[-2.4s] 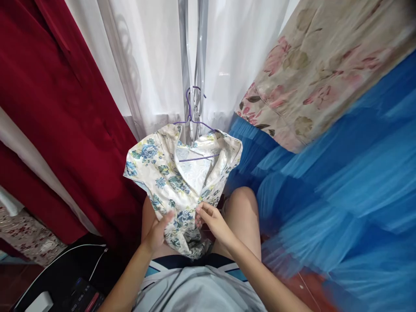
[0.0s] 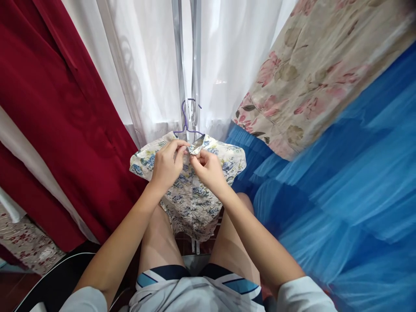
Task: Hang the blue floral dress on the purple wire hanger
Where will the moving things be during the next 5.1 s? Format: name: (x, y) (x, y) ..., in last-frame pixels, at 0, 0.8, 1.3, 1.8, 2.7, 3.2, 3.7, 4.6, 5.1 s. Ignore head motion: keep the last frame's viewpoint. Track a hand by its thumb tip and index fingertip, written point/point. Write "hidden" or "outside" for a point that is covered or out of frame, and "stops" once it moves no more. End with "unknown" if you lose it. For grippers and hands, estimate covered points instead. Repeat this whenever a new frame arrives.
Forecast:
blue floral dress: (190, 191) (198, 183) (210, 220) (227, 231) (196, 187) (190, 184) (190, 188) (198, 182) (143, 230)
purple wire hanger: (187, 132) (187, 132) (187, 132) (187, 132) (187, 132) (187, 132) (187, 132) (171, 117) (142, 178)
left hand: (185, 148)/(189, 147) (152, 172)/(151, 172) (209, 201)/(212, 201) (216, 229)/(220, 222) (153, 187)/(155, 191) (156, 132)/(156, 132) (151, 142)/(158, 137) (159, 133)/(158, 141) (178, 142)/(176, 168)
right hand: (192, 157)/(197, 165) (203, 192)/(206, 199) (216, 231)/(212, 222) (229, 203)/(228, 207) (210, 142)/(213, 144) (208, 142)/(206, 151) (235, 143)/(221, 149) (227, 117)/(225, 129) (199, 197)/(195, 154)

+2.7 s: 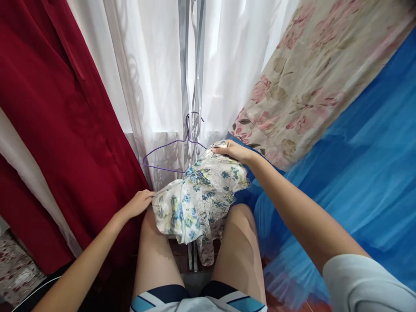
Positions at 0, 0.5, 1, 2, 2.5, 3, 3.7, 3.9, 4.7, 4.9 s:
blue floral dress: (198, 198) (193, 195) (193, 199) (202, 193) (148, 244) (194, 207) (192, 210) (190, 211) (197, 208) (196, 207)
purple wire hanger: (186, 147) (186, 147) (186, 147) (182, 128) (152, 187) (213, 149) (203, 141) (201, 147) (209, 148) (209, 148)
left hand: (154, 198)/(156, 202) (160, 143)/(159, 142) (156, 153)/(161, 148) (163, 144)/(161, 152) (183, 153)/(180, 178) (162, 167)/(179, 169) (175, 227)/(173, 211) (179, 231)/(169, 212) (184, 244)/(184, 224) (182, 242)/(182, 224)
right hand: (213, 154)/(215, 155) (210, 154)/(207, 162) (235, 155)/(222, 161) (232, 133)/(229, 143) (203, 208)/(201, 165) (237, 183)/(240, 157) (238, 167)/(239, 143) (241, 172)/(240, 147) (206, 223)/(206, 225) (210, 224)/(210, 230)

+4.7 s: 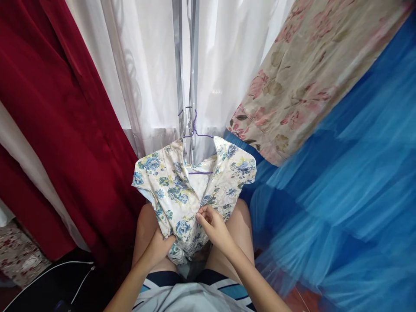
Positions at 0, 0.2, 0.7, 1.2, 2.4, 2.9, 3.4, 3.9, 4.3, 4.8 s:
blue floral dress: (190, 201) (190, 200) (195, 198) (201, 191) (198, 189) (195, 178) (208, 187) (214, 186) (224, 186) (208, 238)
left hand: (177, 234)/(178, 216) (176, 233)/(176, 216) (158, 218)/(155, 213) (198, 228)/(198, 232) (203, 155)/(204, 157) (139, 151)/(141, 155) (180, 195)/(178, 198) (197, 185)/(198, 186) (221, 209)/(225, 205) (194, 227)/(192, 234)
right hand: (199, 214)/(199, 216) (202, 216)/(202, 222) (203, 215)/(204, 221) (203, 210)/(206, 219) (206, 158)/(207, 162) (206, 186)/(206, 188) (230, 197)/(231, 203) unknown

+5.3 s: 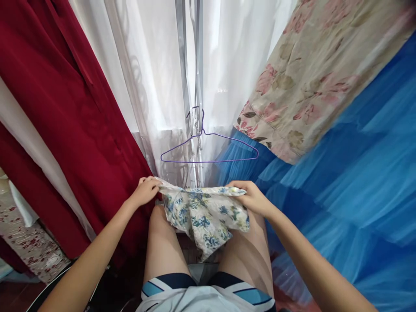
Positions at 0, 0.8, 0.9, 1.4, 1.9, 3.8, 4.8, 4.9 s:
blue floral dress: (203, 215) (200, 192) (203, 188) (212, 192) (203, 191) (188, 203) (192, 204) (192, 200)
left hand: (158, 187)/(164, 188) (179, 152)/(171, 156) (179, 151)/(172, 156) (179, 145)/(176, 147) (160, 157)/(159, 159) unknown
right hand: (232, 195)/(224, 193) (241, 159)/(236, 144) (246, 151)/(246, 140) (248, 155)/(244, 162) unknown

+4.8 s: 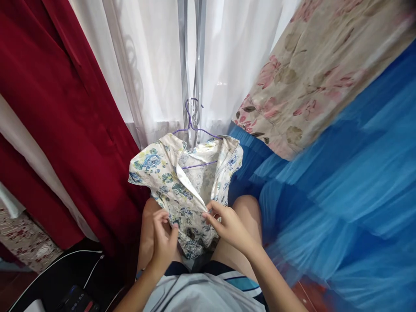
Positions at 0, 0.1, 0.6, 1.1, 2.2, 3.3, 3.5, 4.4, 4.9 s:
blue floral dress: (187, 198) (187, 193) (192, 186) (186, 186) (180, 184) (186, 173) (199, 181) (212, 244) (226, 224)
left hand: (174, 222)/(169, 213) (190, 231)/(189, 219) (177, 227)/(175, 219) (201, 230)/(199, 222) (189, 224)/(188, 230) (126, 149)/(130, 153) (151, 172)/(154, 176) (204, 222)/(209, 220) (195, 229)/(193, 234)
right hand: (205, 215)/(207, 218) (202, 219)/(204, 220) (222, 208)/(223, 208) (204, 225)/(198, 222) (193, 142)/(202, 141) (200, 177)/(207, 179) (210, 185)/(209, 185) (218, 225)/(213, 227) (245, 190)/(245, 193)

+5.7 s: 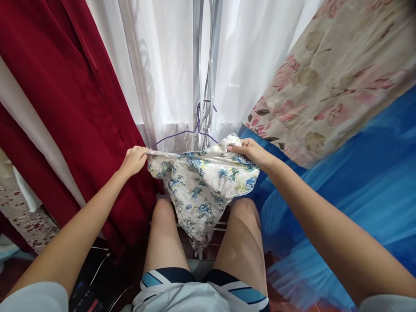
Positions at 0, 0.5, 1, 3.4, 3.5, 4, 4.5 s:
blue floral dress: (202, 186) (200, 192) (202, 192) (204, 199) (205, 197) (211, 195) (209, 195)
left hand: (147, 156)/(152, 155) (161, 136)/(159, 139) (174, 135)/(173, 140) unknown

